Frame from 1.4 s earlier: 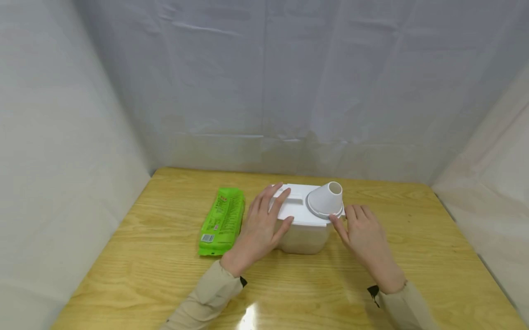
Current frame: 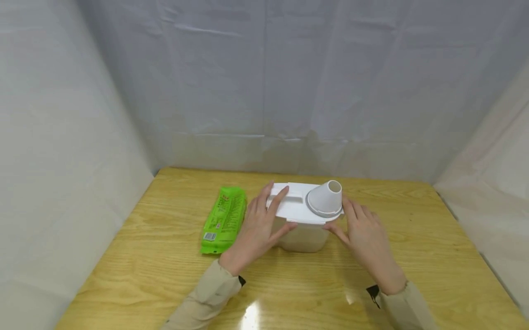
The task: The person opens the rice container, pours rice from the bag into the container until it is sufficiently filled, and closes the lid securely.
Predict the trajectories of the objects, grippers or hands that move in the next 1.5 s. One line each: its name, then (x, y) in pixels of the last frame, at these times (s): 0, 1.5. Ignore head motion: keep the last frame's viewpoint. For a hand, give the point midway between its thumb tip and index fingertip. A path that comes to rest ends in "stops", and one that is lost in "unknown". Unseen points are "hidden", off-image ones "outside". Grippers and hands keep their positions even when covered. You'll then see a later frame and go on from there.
clear rice container with white lid and cup: (302, 216) (300, 197)
left hand: (284, 204) (276, 186)
right hand: (325, 210) (319, 194)

